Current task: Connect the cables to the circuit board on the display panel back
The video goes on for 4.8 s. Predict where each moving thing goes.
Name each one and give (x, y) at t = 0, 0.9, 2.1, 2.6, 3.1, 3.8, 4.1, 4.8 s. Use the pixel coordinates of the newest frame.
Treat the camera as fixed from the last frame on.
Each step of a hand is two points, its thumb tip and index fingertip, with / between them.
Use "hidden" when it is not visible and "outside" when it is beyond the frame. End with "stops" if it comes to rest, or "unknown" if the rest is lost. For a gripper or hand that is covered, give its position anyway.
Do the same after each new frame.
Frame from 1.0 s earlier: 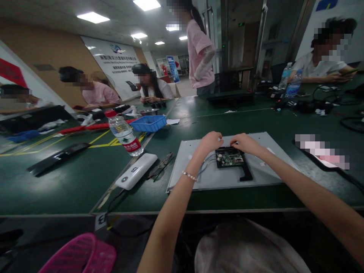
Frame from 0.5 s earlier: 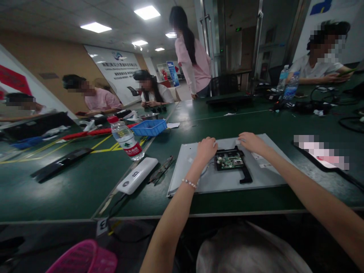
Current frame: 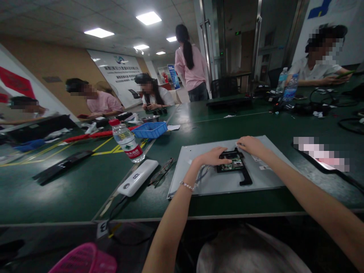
white tape strip: hidden hidden (269, 154) (269, 154) (269, 154) (257, 155) (257, 155) (247, 162)
short white tape strip: (236, 145) (234, 145) (228, 151) stops
left hand: (231, 162)/(229, 150) (231, 172)/(228, 150) (230, 171)/(228, 152) (231, 171)/(229, 151) (231, 171)/(227, 150) (231, 171)/(227, 148) (231, 172)/(228, 147) (245, 171)/(251, 159)
right hand: (239, 145)/(238, 146) (234, 144)/(233, 145) (230, 151)/(228, 152) (229, 151)/(227, 152) (232, 150)/(228, 148) (259, 157)/(256, 155) (260, 156)/(258, 156) (250, 163)/(242, 154)

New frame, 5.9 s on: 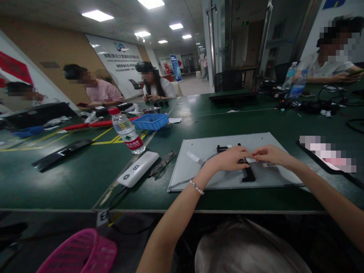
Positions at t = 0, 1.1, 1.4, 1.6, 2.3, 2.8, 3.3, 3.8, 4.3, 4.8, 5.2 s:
left hand: (249, 166)/(256, 161) (246, 160)/(251, 157) (219, 147)/(220, 145) (209, 147)/(212, 147) (238, 147)/(246, 145) (245, 162)/(253, 164) (246, 164)/(251, 166) (246, 163)/(253, 165) (245, 160)/(251, 159) (194, 149)/(191, 142) (188, 153)/(192, 152)
right hand: (254, 158)/(251, 159) (253, 161)/(249, 159) (254, 161)/(250, 159) (253, 165)/(247, 159) (254, 160)/(252, 156) (252, 162)/(250, 160) (252, 161)/(250, 161) (254, 160)/(250, 159) (253, 160)/(250, 158) (255, 158)/(251, 156) (247, 171)/(242, 169)

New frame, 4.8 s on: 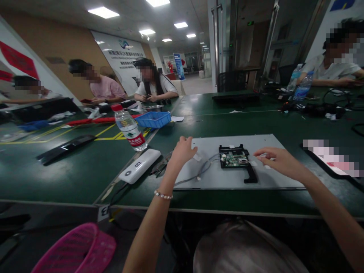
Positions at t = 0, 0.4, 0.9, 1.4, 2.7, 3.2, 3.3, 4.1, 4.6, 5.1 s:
long white tape strip: (197, 157) (198, 156) (206, 163) hidden (212, 168) (205, 161) (205, 160) (203, 155) (203, 152) (203, 152)
white tape strip: (253, 163) (253, 163) (253, 163) (253, 163) (253, 163) (253, 163) (255, 162) (267, 157) (275, 154) hidden
short white tape strip: (231, 146) (231, 146) (231, 146) (231, 146) (231, 146) (231, 146) (231, 146) (231, 146) (233, 145) (243, 140)
left hand: (196, 148)/(193, 141) (189, 152)/(194, 151) (200, 153)/(204, 153) (206, 167)/(208, 165) (211, 171)/(207, 160) (220, 175)/(218, 169) (215, 173)/(216, 173) (203, 162)/(204, 163) (207, 165)/(208, 160) (215, 158)/(216, 148)
right hand: (258, 158)/(253, 157) (249, 172)/(244, 170) (236, 176)/(228, 167) (215, 191)/(209, 175) (247, 180)/(237, 171) (254, 164)/(250, 161) (255, 163)/(252, 162) (245, 149)/(242, 143) (236, 142)/(234, 143) (248, 138)/(243, 136)

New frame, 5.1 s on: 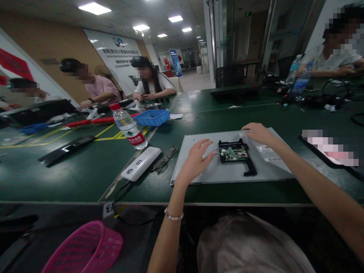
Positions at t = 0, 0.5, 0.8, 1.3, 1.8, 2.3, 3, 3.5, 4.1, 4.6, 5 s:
white tape strip: hidden hidden hidden hidden hidden hidden (262, 147) (260, 148) (253, 151) (251, 155) (252, 155)
short white tape strip: (242, 134) (241, 135) (241, 135) (237, 139) (235, 140) (234, 141) hidden hidden hidden hidden hidden
left hand: (214, 153)/(215, 144) (232, 154)/(230, 136) (232, 158)/(228, 139) (232, 159)/(229, 143) (232, 159)/(229, 143) (232, 159)/(229, 142) (235, 158)/(233, 141) (239, 158)/(238, 141) (243, 160)/(244, 145) (250, 166)/(253, 155) (250, 165)/(251, 158)
right hand: (247, 132)/(242, 131) (243, 136)/(242, 137) (243, 133)/(241, 134) (239, 139)/(237, 141) (238, 141)/(236, 144) (236, 140)/(235, 144) (265, 148)/(260, 145) (261, 147)/(258, 147) (254, 152)/(255, 151) (250, 155)/(251, 153) (251, 158)/(252, 155)

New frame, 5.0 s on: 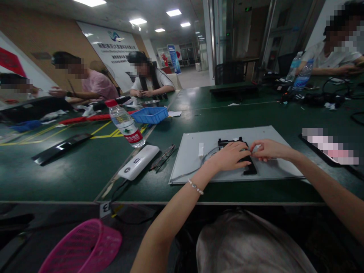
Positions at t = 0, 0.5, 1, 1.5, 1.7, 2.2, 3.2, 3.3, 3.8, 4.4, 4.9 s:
long white tape strip: (201, 149) (201, 149) (200, 149) (204, 147) (207, 152) (210, 163) (202, 155) (201, 155) (201, 151) (199, 147) (199, 147)
white tape strip: (253, 153) (251, 152) (251, 153) (251, 153) (251, 153) (250, 153) (251, 155) (251, 155) (251, 154) (260, 147) hidden
left hand: (251, 163)/(251, 157) (242, 150)/(242, 139) (200, 146)/(202, 140) (199, 138)/(200, 138) (201, 143)/(202, 144) (208, 159)/(205, 158) (219, 166)/(213, 159) (218, 168)/(215, 161) (201, 154)/(203, 157) (208, 160)/(212, 156) (232, 167)/(231, 153)
right hand: (251, 156)/(251, 154) (252, 147)/(251, 146) (250, 151)/(246, 152) (250, 147)/(247, 149) (250, 147)/(248, 148) (249, 150)/(246, 150) (257, 143)/(254, 143) (256, 148)/(253, 146) (255, 152)/(253, 152) (261, 147)/(261, 147) (246, 139)/(241, 135)

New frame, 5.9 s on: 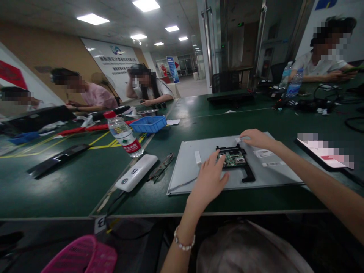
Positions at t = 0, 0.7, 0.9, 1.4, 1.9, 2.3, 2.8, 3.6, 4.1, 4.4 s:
white tape strip: hidden hidden hidden hidden hidden hidden hidden (258, 153) (251, 161) (250, 161)
left hand: (228, 173)/(227, 156) (230, 167)/(229, 147) (230, 167)/(229, 148) (230, 167)/(229, 148) (230, 167)/(228, 148) (231, 167)/(228, 148) (231, 167)/(228, 146) (234, 170)/(236, 150) (248, 173)/(252, 160) (247, 171)/(250, 162)
right hand: (244, 140)/(239, 139) (239, 141)/(239, 142) (239, 143)/(238, 141) (239, 138)/(238, 139) (236, 146)/(238, 150) (236, 148)/(234, 150) (253, 143)/(250, 142) (258, 153)/(256, 152) (251, 160)/(247, 158) (250, 160)/(247, 158)

